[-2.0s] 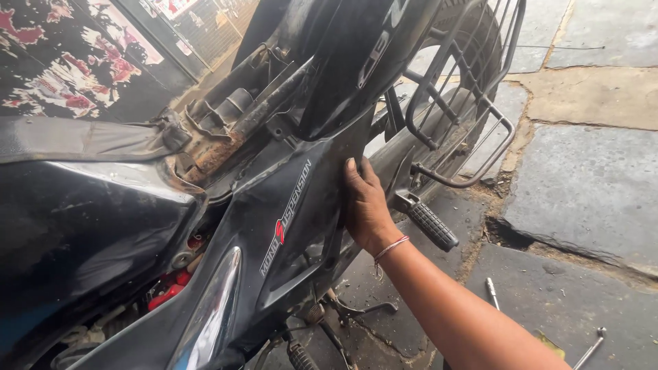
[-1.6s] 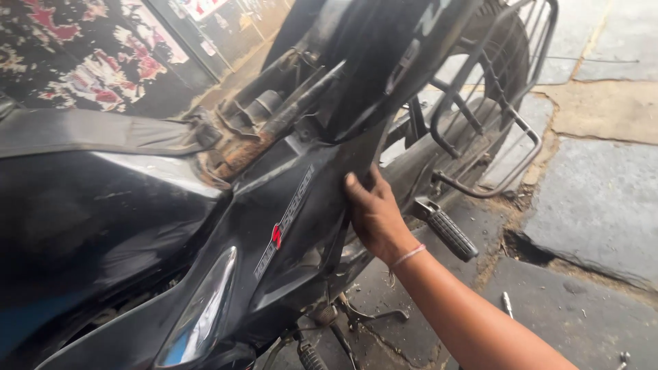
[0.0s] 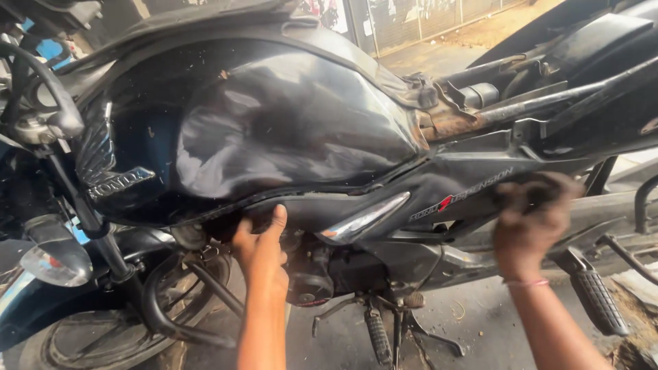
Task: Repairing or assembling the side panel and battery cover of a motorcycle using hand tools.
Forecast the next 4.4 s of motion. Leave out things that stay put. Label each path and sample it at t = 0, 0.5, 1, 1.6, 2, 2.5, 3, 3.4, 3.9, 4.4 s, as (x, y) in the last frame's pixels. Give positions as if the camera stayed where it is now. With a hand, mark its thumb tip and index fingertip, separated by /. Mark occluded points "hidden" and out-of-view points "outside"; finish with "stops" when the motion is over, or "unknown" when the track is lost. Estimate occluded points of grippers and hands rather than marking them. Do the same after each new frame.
black motorcycle side panel with chrome trim: (416, 209) (409, 208) (417, 189) stops
small metal screw: hidden hidden hidden (418, 287) (446, 277) (476, 264) (472, 243) (461, 234) (454, 228) (455, 226)
left hand: (284, 206)/(272, 204) (281, 204)/(256, 196) (304, 235)/(298, 241) (389, 253)/(419, 263) (398, 243)/(437, 255) (440, 243)/(446, 249) (438, 220)/(448, 239) (446, 222)/(456, 238) (438, 218)/(450, 232) (444, 213)/(452, 229)
right hand: (495, 184)/(534, 176) (385, 194)/(419, 179) (424, 211)/(446, 206) (598, 167)/(533, 160) (451, 285)/(447, 265) (477, 264)/(476, 266) (475, 248)/(477, 240) (463, 235)/(467, 232) (465, 225)/(475, 226) (461, 225)/(468, 229)

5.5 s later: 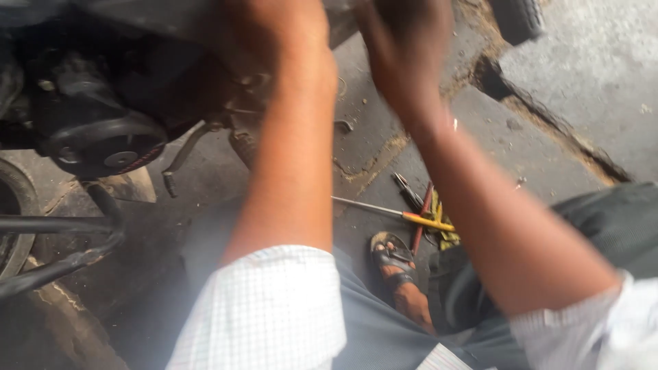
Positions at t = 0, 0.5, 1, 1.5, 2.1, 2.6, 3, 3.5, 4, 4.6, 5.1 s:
dark-handled screwdriver: (409, 193) (411, 189) (377, 38) (359, 34) (351, 12) (345, 32) (351, 28) (358, 35) (353, 27) (362, 44) (353, 41)

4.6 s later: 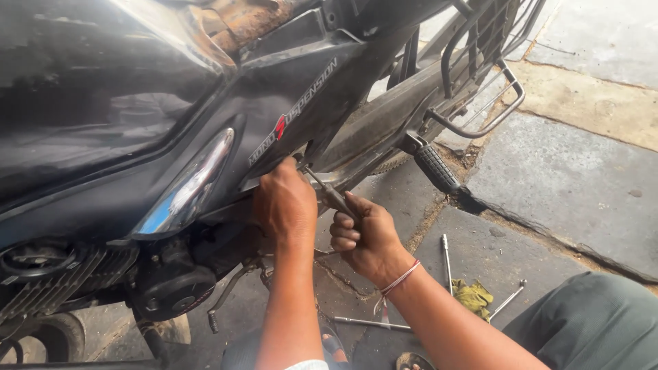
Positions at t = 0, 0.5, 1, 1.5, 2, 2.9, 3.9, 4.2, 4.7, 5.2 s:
dark-handled screwdriver: (336, 199) (329, 200) (343, 198) (338, 195) (351, 198) (339, 206) (434, 62) (422, 82) (393, 165) (388, 184)
left hand: (294, 172)/(296, 172) (293, 172)/(293, 174) (300, 170)/(300, 157) (304, 168)/(301, 155) (336, 168)/(336, 182) (332, 177)/(333, 187) (341, 162)/(335, 157) (316, 164)/(349, 162) (312, 161)/(353, 148) (318, 157)/(351, 142)
right hand: (339, 196)/(336, 203) (331, 195)/(332, 205) (339, 186)/(337, 192) (328, 189)/(336, 179) (345, 207)/(353, 193) (356, 210)/(344, 224) (425, 36)/(429, 41) (427, 37)/(425, 47) (381, 177)/(382, 172) (381, 197)/(376, 179)

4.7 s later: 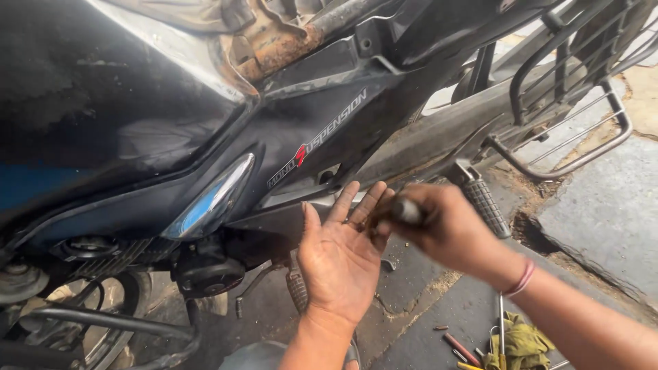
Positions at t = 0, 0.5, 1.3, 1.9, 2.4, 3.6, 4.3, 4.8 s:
dark-handled screwdriver: (403, 212) (390, 238) (469, 148) (456, 134) (473, 108) (468, 89) (473, 75) (477, 73)
left hand: (300, 202)/(358, 184) (305, 200)/(355, 179) (334, 25)/(356, 42) (375, 66)/(367, 47) (371, 47)/(360, 48) (361, 36)/(373, 4) (394, 103)/(377, 5) (444, 76)/outside
right hand: (385, 225)/(388, 218) (379, 252)/(375, 230) (452, 125)/(443, 119) (402, 133)/(400, 131) (463, 89)/(466, 95) (475, 53)/(458, 68) (477, 51)/(454, 61) (482, 54)/(456, 60)

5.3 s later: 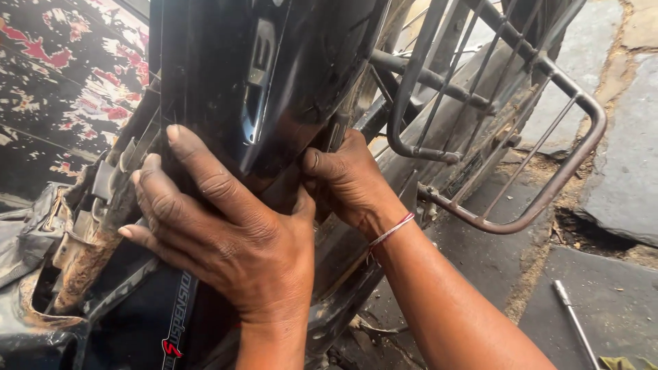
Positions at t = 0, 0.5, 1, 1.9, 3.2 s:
dark-handled screwdriver: (334, 149) (352, 160) (349, 157) (355, 154) (355, 155)
left hand: (312, 170)/(180, 136) (311, 177)/(188, 133) (316, 182)/(202, 133) (320, 185)/(195, 139) (318, 196)/(199, 134)
right hand: (309, 154)/(294, 142) (320, 139)/(318, 133) (322, 137)/(316, 128) (322, 139)/(318, 133) (320, 137)/(322, 140)

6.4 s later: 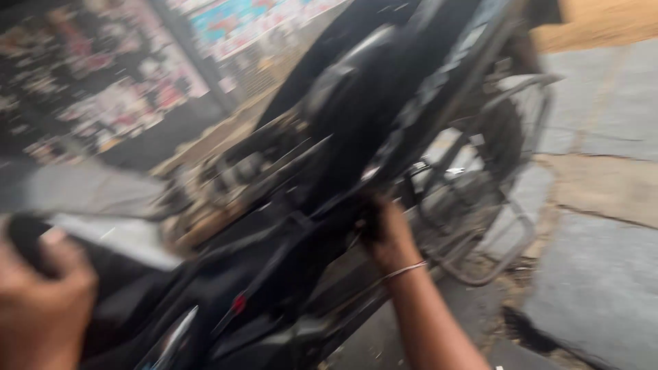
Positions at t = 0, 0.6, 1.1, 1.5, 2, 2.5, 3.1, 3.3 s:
dark-handled screwdriver: (370, 221) (376, 224) (414, 303) (401, 301) (285, 237) (272, 237) (273, 237) (265, 234)
left hand: (30, 249)/outside (40, 261)/(3, 253) (253, 229)/(264, 217) (262, 227)/(270, 212) (261, 227)/(267, 215) stops
right hand: (366, 197)/(363, 196) (371, 204)/(371, 202) (385, 290)/(385, 285) (370, 284)/(374, 285) (283, 237)/(268, 224) (274, 234)/(256, 226) (271, 229)/(263, 224) (269, 230)/(258, 222)

